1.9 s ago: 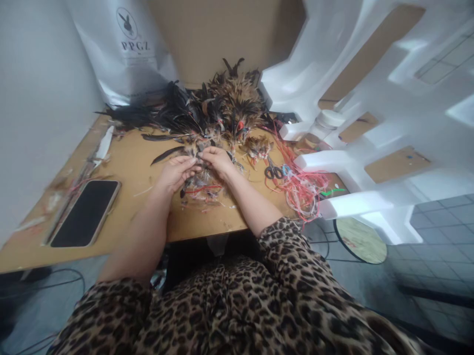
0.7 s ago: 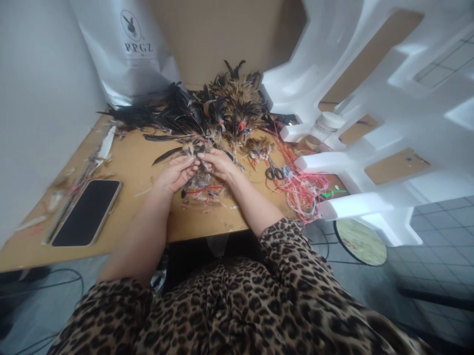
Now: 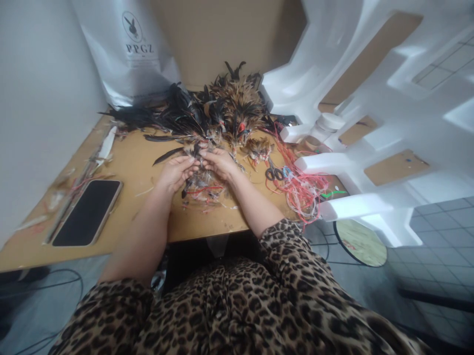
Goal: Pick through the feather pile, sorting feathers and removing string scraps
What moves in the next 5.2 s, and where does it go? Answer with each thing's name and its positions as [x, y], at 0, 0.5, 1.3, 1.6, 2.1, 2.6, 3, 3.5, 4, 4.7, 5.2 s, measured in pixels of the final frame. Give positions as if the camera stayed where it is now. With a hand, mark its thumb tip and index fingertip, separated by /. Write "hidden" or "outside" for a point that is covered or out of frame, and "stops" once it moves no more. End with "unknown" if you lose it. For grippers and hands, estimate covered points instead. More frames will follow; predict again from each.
small bunch of brown-grey feathers: [193, 152] [196, 153] [193, 152] [194, 151] [195, 153] [195, 152] [192, 150] [167, 139] [178, 144] [193, 152] [194, 152]
left hand: [196, 160]/[196, 160] [198, 164]/[199, 162] [195, 161]/[193, 159] [195, 161]/[197, 160] [201, 164]/[200, 164] [201, 164]/[201, 164] [196, 159]/[195, 160] [176, 148]/[175, 151] [184, 152]/[183, 155] [194, 158]/[192, 159] [196, 160]/[194, 161]
right hand: [199, 152]/[203, 154] [198, 154]/[207, 161] [197, 155]/[201, 157] [199, 153]/[205, 158] [197, 155]/[203, 159] [197, 155]/[205, 160] [200, 151]/[202, 154] [213, 159]/[212, 161] [211, 162]/[210, 164] [206, 164]/[204, 164] [207, 162]/[204, 163]

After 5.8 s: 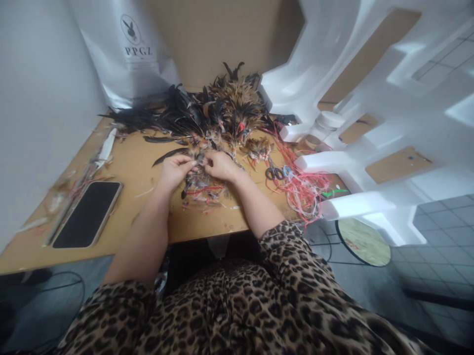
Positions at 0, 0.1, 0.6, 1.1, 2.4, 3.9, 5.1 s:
small bunch of brown-grey feathers: [195, 155] [194, 155] [193, 151] [189, 150] [186, 150] [190, 148] [192, 149]
right hand: [207, 166]/[205, 166] [207, 167]/[204, 167] [201, 163]/[201, 162] [195, 159]/[197, 159] [213, 158]/[212, 156] [195, 159]/[197, 162] [196, 157]/[198, 157]

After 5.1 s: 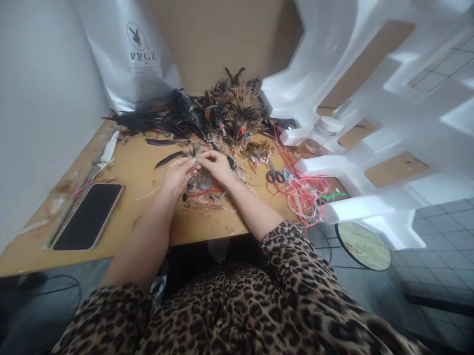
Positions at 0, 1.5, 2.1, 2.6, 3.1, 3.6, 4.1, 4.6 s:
small bunch of brown-grey feathers: [194, 152] [161, 142] [150, 142] [168, 143] [178, 147] [174, 146] [174, 145] [178, 152]
left hand: [197, 161]/[195, 160] [171, 148]/[170, 153] [161, 147]/[161, 152] [176, 151]/[175, 154] [184, 157]/[183, 156] [181, 155]/[180, 155] [181, 154]/[180, 155] [182, 159]/[182, 157]
right hand: [198, 160]/[200, 160] [196, 160]/[194, 161] [190, 163]/[187, 163] [205, 151]/[206, 151] [209, 150]/[204, 153] [200, 163]/[199, 163] [198, 165]/[196, 165] [209, 156]/[203, 153]

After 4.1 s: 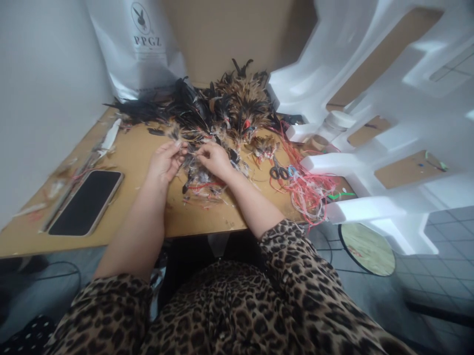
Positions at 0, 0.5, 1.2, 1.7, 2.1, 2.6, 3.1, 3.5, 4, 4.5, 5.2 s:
small bunch of brown-grey feathers: [176, 134] [180, 142] [187, 143] [178, 139] [190, 141] [196, 144] [196, 146] [196, 145] [170, 132] [174, 133] [192, 143]
left hand: [182, 144]/[181, 144] [183, 149]/[183, 147] [190, 151]/[188, 150] [180, 148]/[178, 145] [191, 151]/[190, 148] [196, 153]/[196, 152] [198, 154]/[198, 155] [200, 156]/[200, 156] [177, 140]/[177, 143] [181, 142]/[180, 145] [195, 152]/[194, 152]
right hand: [199, 156]/[198, 157] [212, 147]/[205, 144] [210, 148]/[205, 147] [210, 151]/[202, 143] [198, 148]/[199, 147] [203, 145]/[206, 152] [202, 147]/[208, 154] [200, 148]/[205, 154] [205, 150]/[205, 152] [200, 165]/[203, 169] [204, 145]/[206, 148]

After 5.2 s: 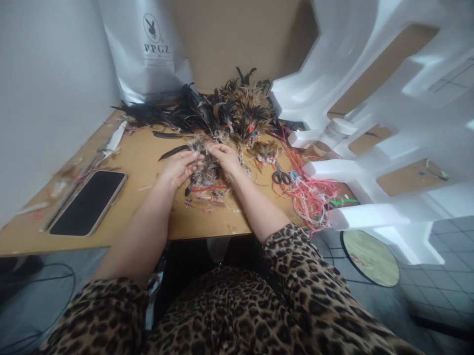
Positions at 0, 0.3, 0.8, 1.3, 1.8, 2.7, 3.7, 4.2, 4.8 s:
small bunch of brown-grey feathers: [197, 146] [198, 147] [199, 147] [194, 146] [187, 141] [188, 140] [199, 146] stops
right hand: [208, 148]/[210, 151] [205, 151]/[206, 152] [204, 153]/[204, 155] [211, 162]/[209, 160] [213, 161]/[212, 162] [210, 151]/[208, 153] [206, 150]/[212, 153] [203, 156]/[205, 159] [204, 153]/[209, 156]

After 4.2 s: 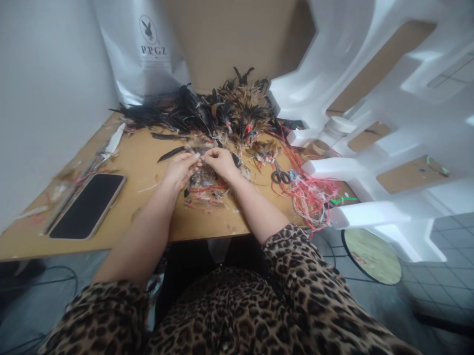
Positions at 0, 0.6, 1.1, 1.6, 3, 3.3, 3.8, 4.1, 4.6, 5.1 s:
left hand: [200, 156]/[199, 158] [201, 156]/[199, 157] [201, 155]/[198, 158] [203, 157]/[201, 160] [211, 164]/[210, 163] [208, 163]/[206, 164] [208, 163]/[206, 168] [209, 164]/[210, 166] [205, 161]/[204, 162] [201, 156]/[198, 157]

